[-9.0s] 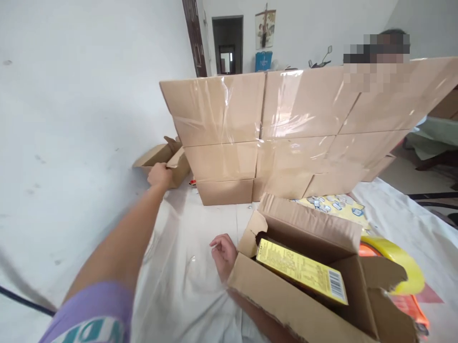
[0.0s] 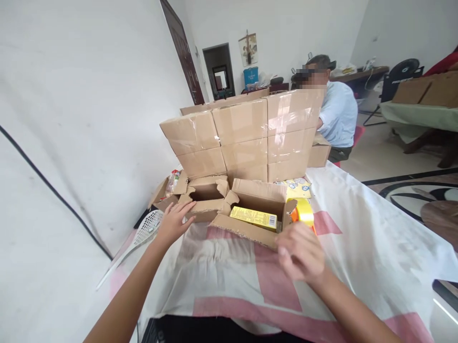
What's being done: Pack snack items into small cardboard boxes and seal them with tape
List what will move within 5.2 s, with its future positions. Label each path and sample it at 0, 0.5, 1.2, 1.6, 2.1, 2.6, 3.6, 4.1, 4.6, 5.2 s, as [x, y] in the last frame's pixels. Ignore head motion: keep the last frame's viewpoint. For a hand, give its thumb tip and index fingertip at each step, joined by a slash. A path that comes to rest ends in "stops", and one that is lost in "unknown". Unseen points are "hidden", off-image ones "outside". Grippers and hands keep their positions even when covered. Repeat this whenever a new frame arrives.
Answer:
cardboard box with yellow snack pack: [254, 219] [257, 224] [257, 225] [251, 225] [240, 223] [236, 219] stops
cardboard box with green drink carton: [204, 200] [195, 220] [174, 231] [179, 214] [175, 208] stops
tape dispenser with yellow roll: [303, 216] [303, 216] [303, 216] [303, 216] [303, 216] [301, 224] [300, 224] [300, 223] [293, 221] [294, 220]
left hand: [192, 216]/[195, 203] [175, 230]/[186, 222] [163, 238]/[168, 233] [173, 220]/[173, 212] [213, 224]/[213, 212] [217, 214]/[215, 207] [277, 240]/[279, 223] [278, 230]/[278, 213] [294, 262]/[296, 250] [295, 238]/[292, 236]
right hand: [281, 248]/[275, 249] [289, 208]/[287, 195] [289, 207]/[285, 201] [281, 209]/[291, 192] [281, 208]/[278, 195] [291, 201]/[293, 204] [293, 202]/[290, 207] [291, 202]/[290, 206] [284, 204]/[283, 211] [297, 197]/[289, 209]

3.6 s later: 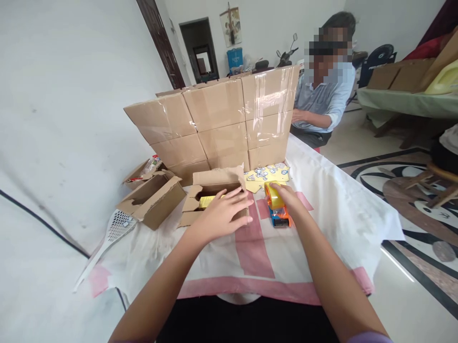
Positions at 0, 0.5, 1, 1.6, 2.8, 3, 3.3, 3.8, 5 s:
tape dispenser with yellow roll: [276, 204] [276, 202] [270, 199] [275, 200] [279, 212] [271, 221] [276, 212] [280, 204] [281, 203]
strip of clear tape: hidden hidden hidden hidden hidden hidden [214, 250] [173, 211] [207, 193]
left hand: [250, 219]/[254, 204] [254, 211]/[254, 195] [266, 238]/[269, 227] [269, 217]/[267, 215] [268, 253]/[269, 259] [260, 259]/[263, 265] [189, 256]/[186, 258] [166, 210]/[160, 206] [180, 200]/[176, 199]
right hand: [270, 184]/[268, 189] [268, 185]/[268, 188] [259, 187]/[260, 193] [271, 178]/[265, 190] [275, 175]/[269, 189] [266, 178]/[257, 195] unknown

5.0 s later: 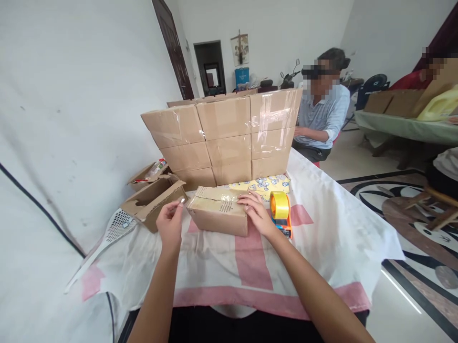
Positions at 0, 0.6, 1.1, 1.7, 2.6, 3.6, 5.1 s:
cardboard box with yellow snack pack: [219, 211] [222, 212] [223, 211] [225, 211] [225, 211] [219, 211] [299, 159]
strip of clear tape: [211, 198] [218, 197] [222, 199] [226, 199] [226, 198] [218, 198] hidden
left hand: [184, 204]/[180, 202] [199, 199]/[196, 194] [208, 197]/[199, 183] [218, 202]/[209, 185] [216, 199]/[208, 188] [172, 269]/[173, 253] unknown
right hand: [244, 207]/[236, 205] [243, 209]/[237, 206] [243, 210]/[237, 206] [242, 211]/[237, 206] [242, 211]/[236, 206] [235, 225]/[249, 188] [301, 193]/[299, 192]

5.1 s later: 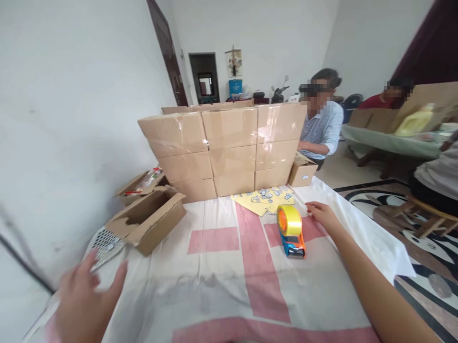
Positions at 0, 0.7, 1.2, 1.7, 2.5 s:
cardboard box with green drink carton: [148, 220] [194, 253] [218, 249] [222, 250] [221, 255]
right hand: [308, 205]/[305, 204] [316, 200]/[314, 201] [245, 232]/[243, 206] [249, 238]/[242, 235] [288, 206]/[293, 216]

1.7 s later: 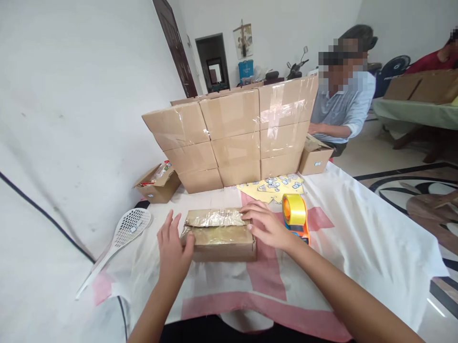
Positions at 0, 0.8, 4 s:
left hand: [194, 232]/[186, 213] [206, 246]/[203, 235] unknown
right hand: [247, 226]/[241, 223] [295, 195]/[300, 206] [283, 200]/[288, 193]

